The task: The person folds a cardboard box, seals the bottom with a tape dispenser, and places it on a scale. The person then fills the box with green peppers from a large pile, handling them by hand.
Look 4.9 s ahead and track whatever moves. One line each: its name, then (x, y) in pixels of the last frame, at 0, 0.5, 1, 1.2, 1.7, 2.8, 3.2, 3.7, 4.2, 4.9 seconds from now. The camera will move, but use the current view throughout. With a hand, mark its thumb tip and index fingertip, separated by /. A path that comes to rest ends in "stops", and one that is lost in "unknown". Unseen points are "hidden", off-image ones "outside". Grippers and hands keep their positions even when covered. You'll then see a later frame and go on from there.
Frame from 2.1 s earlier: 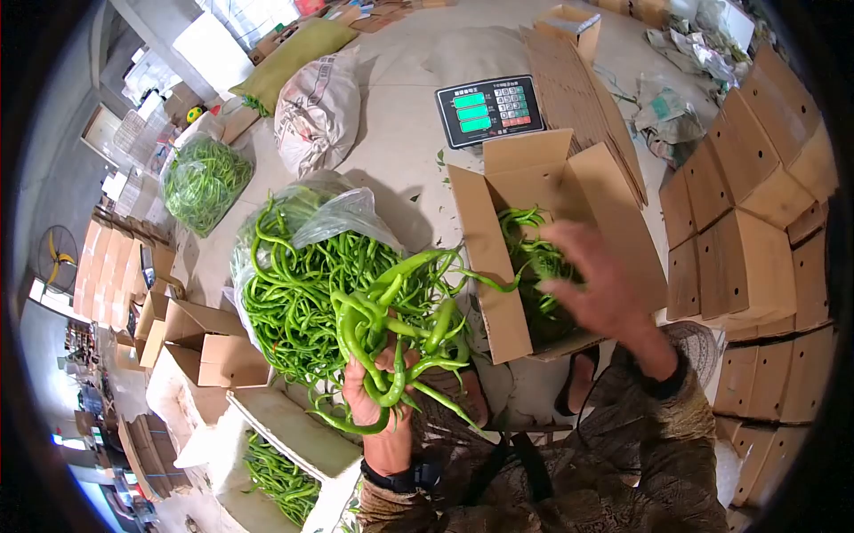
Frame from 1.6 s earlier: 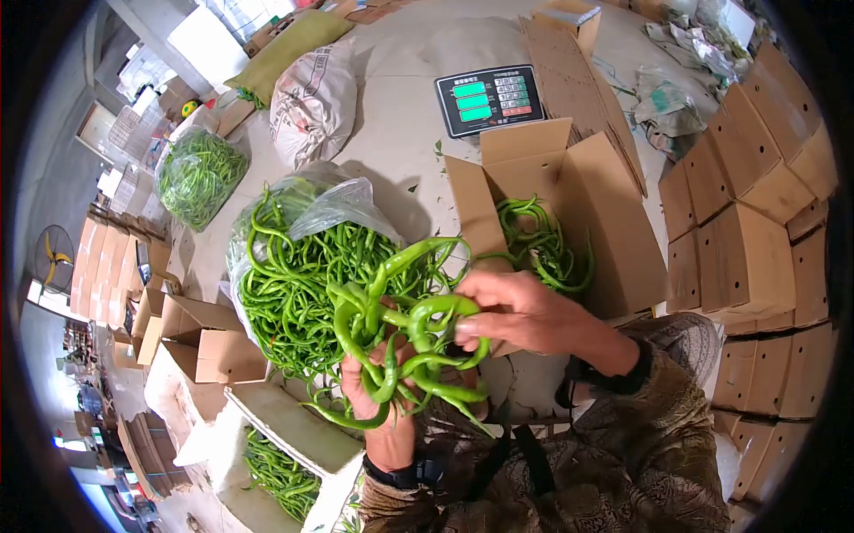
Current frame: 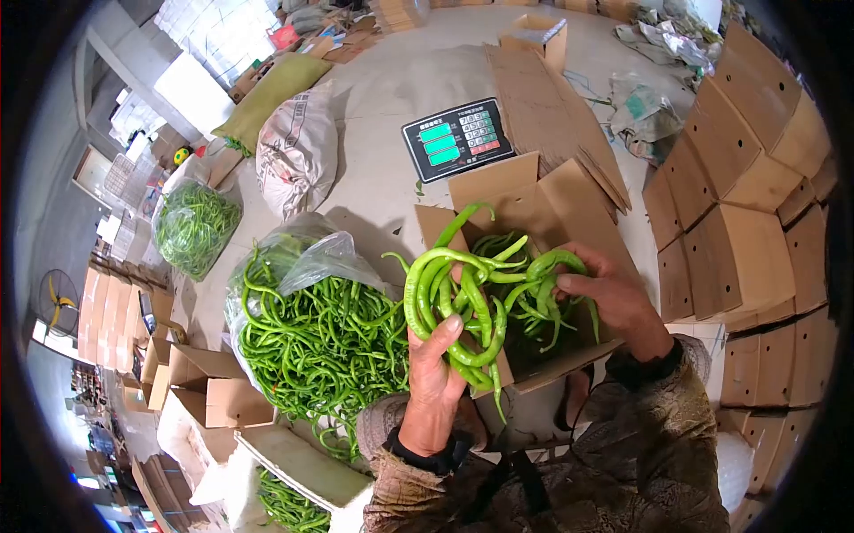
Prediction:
bunch of green peppers: (467, 301) (487, 294) (513, 290) (514, 283) (511, 283) (500, 294) (500, 293) (507, 290) (515, 270) (555, 256)
left hand: (460, 320)/(442, 276) (486, 327)/(461, 268) (484, 296)/(490, 265) (487, 289)/(485, 265) (493, 290)/(489, 272) (485, 295)/(480, 277) (500, 297)/(495, 282) (483, 295)/(485, 272) (493, 283)/(485, 261) (559, 319)/(557, 300)
right hand: (563, 283)/(550, 264) (541, 281)/(524, 257) (569, 258)/(555, 253) (583, 250)/(569, 243) (580, 251)/(581, 239) (553, 331)/(545, 319) (530, 298)/(524, 290) (591, 278)/(588, 277) (594, 290)/(591, 281) (564, 312)/(556, 316)

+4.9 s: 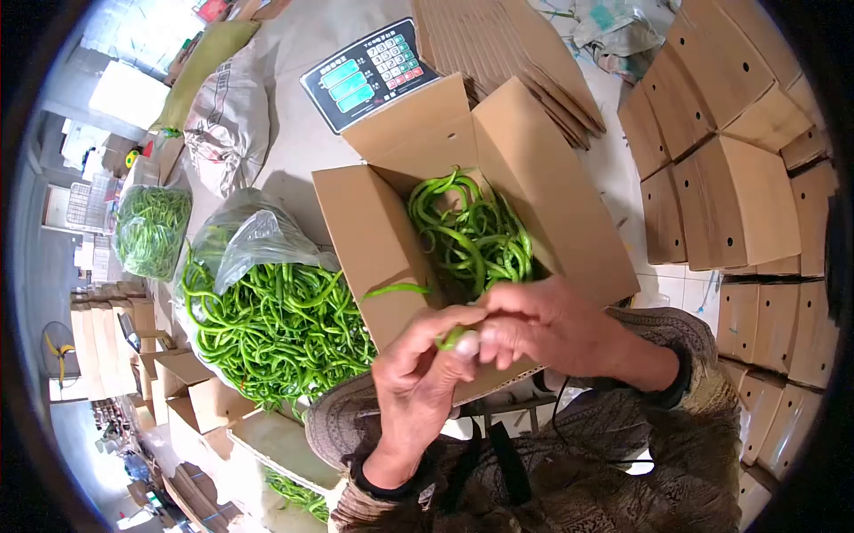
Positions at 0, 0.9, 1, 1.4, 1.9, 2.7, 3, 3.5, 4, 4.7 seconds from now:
open cardboard box: (467, 233) (411, 313) (411, 316) (415, 319) (436, 307) (484, 204) (485, 195) stops
bunch of long green peppers: hidden hidden hidden hidden hidden hidden hidden (351, 408) (346, 400) (327, 430)
left hand: (477, 341)/(475, 310) (275, 480)/(270, 475) (265, 478)/(263, 473) (340, 462)/(325, 438) (407, 417)/(405, 399) (265, 427)/(268, 416) (359, 452)/(358, 447) (372, 422)/(365, 422) (355, 402)/(329, 406) (315, 439)/(308, 430)
right hand: (489, 326)/(482, 324) (509, 300)/(500, 277) (504, 305)/(496, 280) (507, 314)/(500, 290) (533, 308)/(524, 293) (572, 177)/(575, 146) (446, 345)/(426, 312) (433, 439)/(427, 430) (449, 429)/(447, 395) (428, 438)/(420, 424)

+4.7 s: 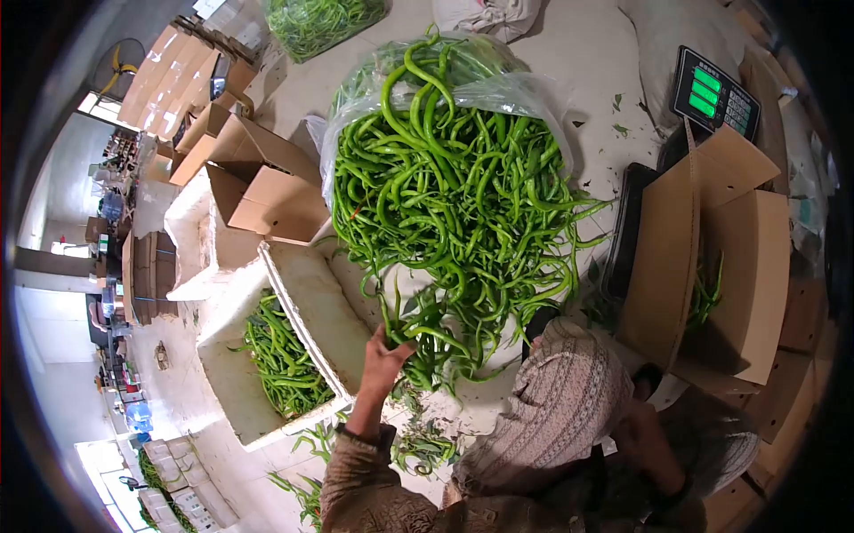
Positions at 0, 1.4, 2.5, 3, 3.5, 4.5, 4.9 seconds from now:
bunch of long green peppers: (420, 336) (421, 427) (392, 400) (694, 281) hidden (739, 370) (769, 366)
small handful of green peppers: hidden hidden hidden (334, 278) (605, 432) (695, 336) (667, 398)
left hand: (414, 342)/(404, 323) (205, 524)/(242, 345) (284, 270)/(334, 242) (344, 264)/(377, 233) (653, 431)/(644, 327) (701, 344)/(699, 317) (681, 388)/(681, 366)
right hand: (605, 426)/(605, 409) (619, 328)/(617, 276) (568, 458)/(574, 422) (746, 319)/(699, 316) unknown

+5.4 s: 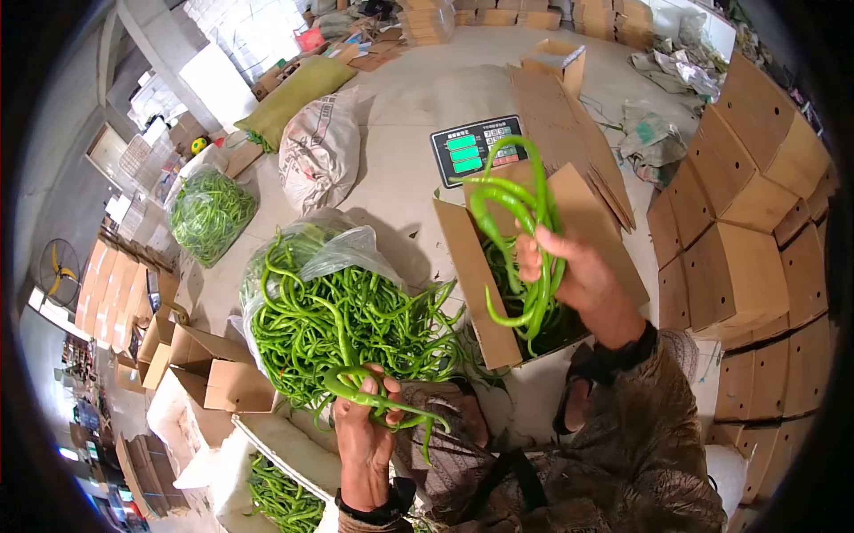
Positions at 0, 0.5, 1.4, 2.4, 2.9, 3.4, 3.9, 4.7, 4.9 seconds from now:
bunch of long green peppers: (520, 240) (505, 286) (505, 286) hidden hidden hidden hidden hidden hidden
small handful of green peppers: (374, 393) (416, 345) (409, 374) (519, 302) (550, 198) (512, 255) hidden hidden hidden
left hand: (366, 380)/(375, 369) (433, 369)/(427, 355) (418, 389)/(435, 387) (445, 373)/(420, 331) (386, 401)/(386, 394) (403, 424)/(405, 422) (404, 419)/(404, 412) (428, 432)/(394, 416) (429, 427)/(404, 404)
right hand: (543, 230)/(519, 225) (486, 353)/(475, 342) (491, 382)/(489, 366) (518, 350)/(512, 313) (535, 194)/(532, 197) (500, 259)/(499, 248) (532, 226)/(529, 209) (500, 406)/(490, 397) (502, 408)/(488, 398)

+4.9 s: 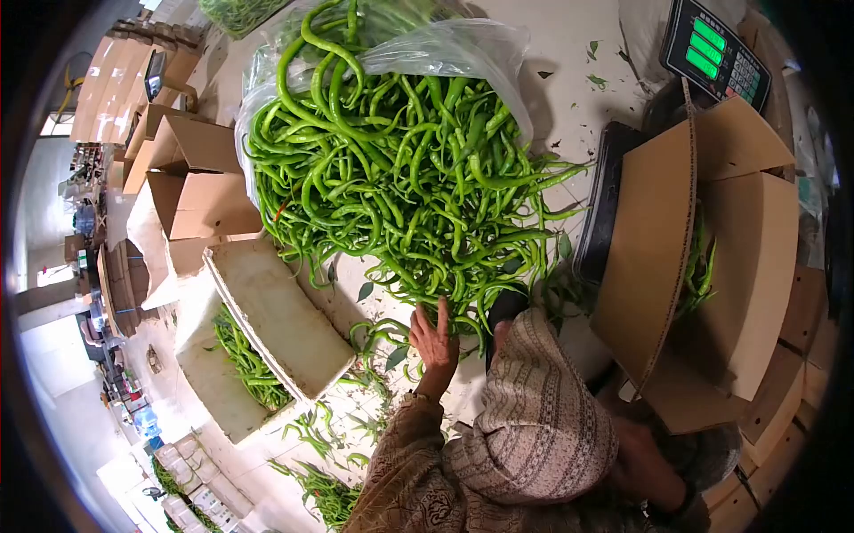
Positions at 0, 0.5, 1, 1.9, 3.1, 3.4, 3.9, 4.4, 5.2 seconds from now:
bunch of green peppers: (434, 304) (434, 304) (443, 298) outside hidden hidden hidden hidden outside
thick curved green pepper: hidden hidden hidden (333, 423) (355, 517) (405, 493) (457, 532) outside (211, 439)
left hand: (454, 336)/(439, 299) (467, 326)/(443, 286) (449, 320)/(444, 300) (315, 379)/(348, 362) (346, 480)/(389, 473) (349, 467)/(380, 443) (388, 527)/(422, 485) outside/(399, 454) (189, 465)/(192, 436)
right hand: (597, 455)/(589, 428) (583, 446)/(580, 415) (584, 441)/(584, 414) (589, 470)/(590, 456) outside outside outside/(391, 497) outside/(382, 509) (481, 496)/(476, 470)

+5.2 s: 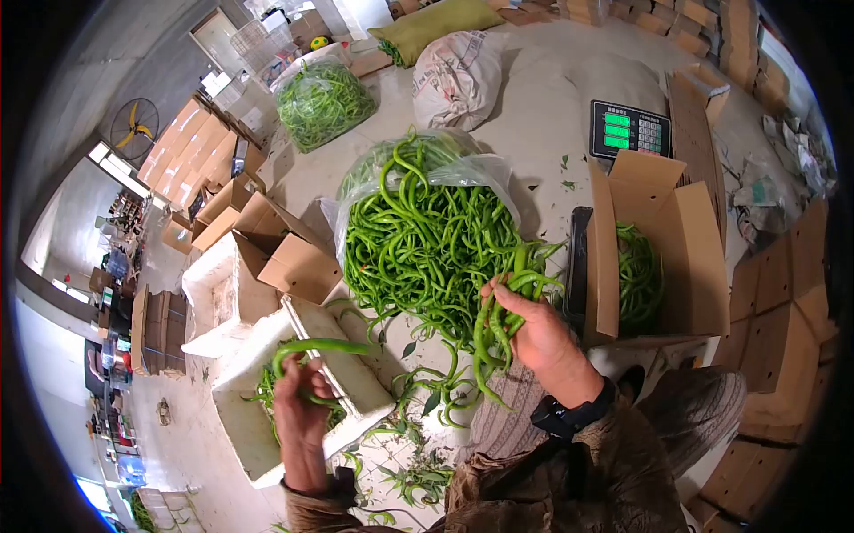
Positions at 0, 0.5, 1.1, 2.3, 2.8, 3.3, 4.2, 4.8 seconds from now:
bunch of green peppers: (504, 313) (496, 331) (522, 322) (643, 281) (663, 242) (705, 252) hidden hidden
long green pepper: hidden hidden hidden (678, 242) (685, 209) (684, 252) hidden hidden
left hand: (286, 364)/(296, 349) (474, 362)/(463, 328) (531, 296)/(540, 285) (632, 263)/(644, 261) (660, 227)/(662, 223) (685, 241)/(675, 240) (410, 401)/(408, 396) (421, 392)/(423, 381)
right hand: (500, 289)/(496, 281) (476, 328)/(471, 311) (596, 308)/(579, 283) (743, 285)/(730, 277) (702, 289)/(688, 290) (718, 292)/(706, 294) (596, 378)/(595, 372) (595, 387)/(594, 379)

